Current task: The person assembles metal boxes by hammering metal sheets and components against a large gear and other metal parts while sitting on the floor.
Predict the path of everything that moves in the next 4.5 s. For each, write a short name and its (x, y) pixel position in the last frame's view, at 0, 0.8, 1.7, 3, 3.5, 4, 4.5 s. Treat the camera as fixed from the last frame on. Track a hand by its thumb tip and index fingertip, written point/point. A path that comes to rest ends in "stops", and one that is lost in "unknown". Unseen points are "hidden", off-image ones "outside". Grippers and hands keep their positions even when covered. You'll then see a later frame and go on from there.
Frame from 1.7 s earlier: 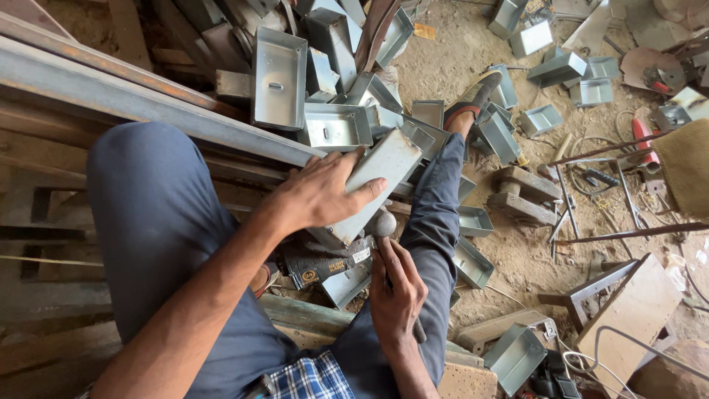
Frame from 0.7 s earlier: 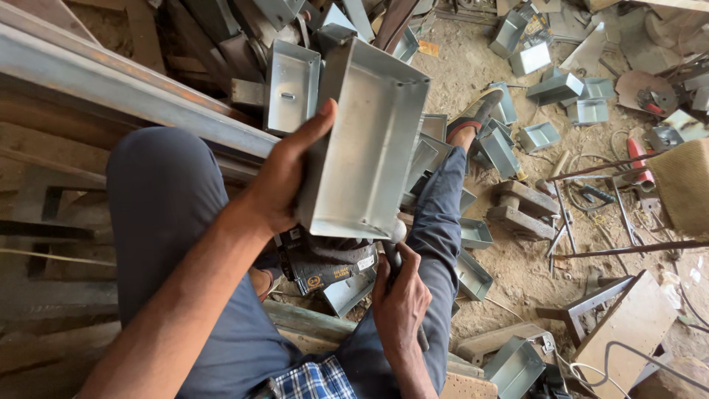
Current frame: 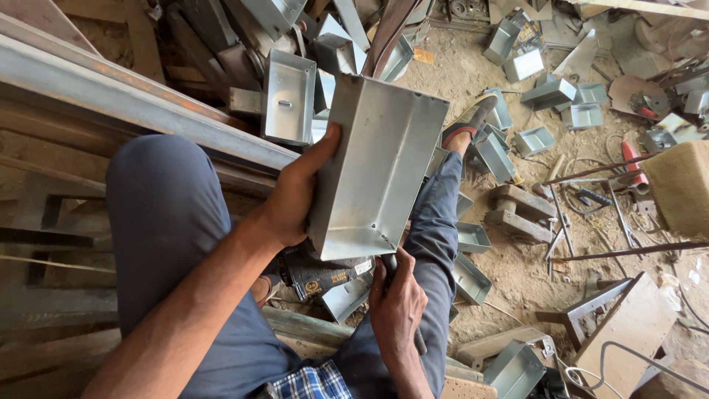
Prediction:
open rectangular metal box: (374, 166) (335, 150) (338, 150) (339, 149) (338, 148) (335, 152) (335, 154)
hammer with dark handle: (391, 267) (386, 252) stops
left hand: (329, 127)/(374, 148) (327, 117)/(327, 112) stops

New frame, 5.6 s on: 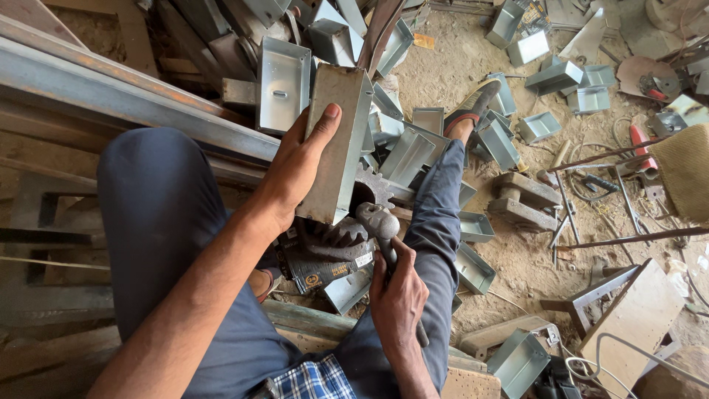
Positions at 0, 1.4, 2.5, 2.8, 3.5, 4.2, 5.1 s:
open rectangular metal box: (335, 144) (362, 170) (380, 153) (394, 161) (396, 159) (393, 160) (389, 159)
hammer with dark handle: (385, 243) (390, 258) (536, 197) (508, 181) (489, 207) (527, 216) (458, 189)
left hand: (333, 111)/(336, 102) (306, 165)/(344, 125) (390, 222)/(371, 111) (392, 229)/(383, 112) (393, 227)/(383, 110) (392, 228)/(380, 111) (387, 224)/(385, 111)
right hand: (381, 254)/(395, 241) (382, 260)/(399, 237) (527, 235)/(556, 191) (507, 216)/(522, 166) (496, 242)/(504, 194) (519, 250)/(530, 211) (482, 223)/(480, 183)

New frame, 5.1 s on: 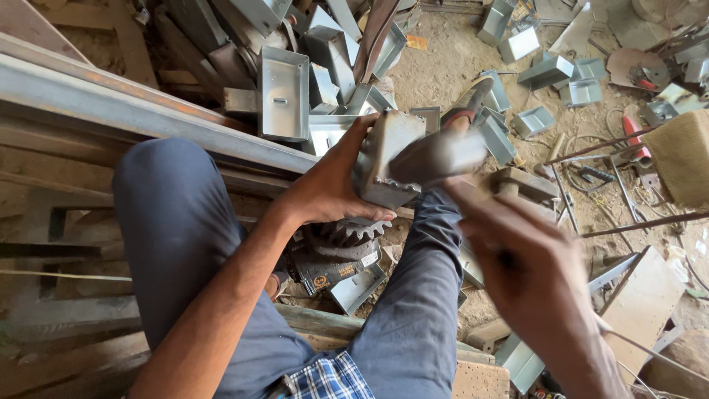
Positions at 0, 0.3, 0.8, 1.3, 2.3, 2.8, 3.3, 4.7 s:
hammer with dark handle: (456, 183) (528, 164) (435, 179) (424, 189) (474, 188) (448, 195) (469, 193) (528, 192)
right hand: (482, 214)/(477, 176) (505, 203)/(515, 156) (454, 221)/(446, 173) (437, 229)/(431, 184) (463, 216)/(476, 179) (453, 227)/(458, 187) (467, 223)/(477, 181) (522, 223)/(544, 178)

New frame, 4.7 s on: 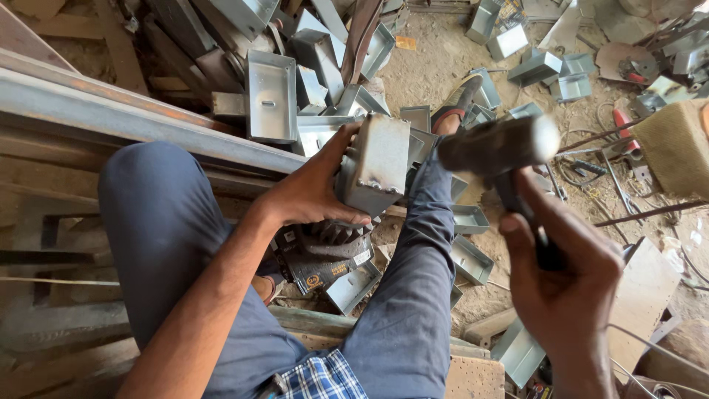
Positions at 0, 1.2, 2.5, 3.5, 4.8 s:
open rectangular metal box: (374, 164) (380, 164) (376, 167) (377, 157) (339, 170)
hammer with dark handle: (508, 185) (496, 154) (440, 120) (479, 220) (384, 275)
left hand: (368, 226)/(362, 119) (371, 230)/(362, 121) (366, 230)/(359, 127) (364, 181)/(346, 127) (299, 126)/(313, 117)
right hand: (504, 216)/(524, 170) (507, 177)/(529, 134) (453, 152)/(453, 109) (475, 240)/(493, 208) (384, 292)/(385, 260)

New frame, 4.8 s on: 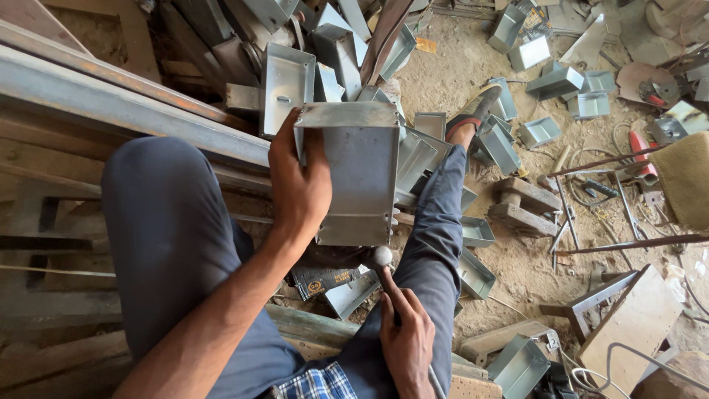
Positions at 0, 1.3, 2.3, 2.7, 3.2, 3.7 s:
open rectangular metal box: (351, 172) (355, 172) (391, 170) (393, 172) (395, 174) (371, 173)
hammer with dark handle: (387, 279) (383, 275) (514, 232) (490, 192) (494, 193) (477, 196)
left hand: (313, 124)/(327, 116) (326, 131)/(336, 122) (349, 168)/(358, 131) (355, 175)/(359, 134) (358, 175)/(362, 137) (350, 172)/(349, 132)
right hand: (385, 297)/(389, 265) (382, 291)/(392, 257) (504, 256)/(528, 227) (498, 229)/(510, 183) (494, 233)/(504, 180) (483, 245)/(506, 186)

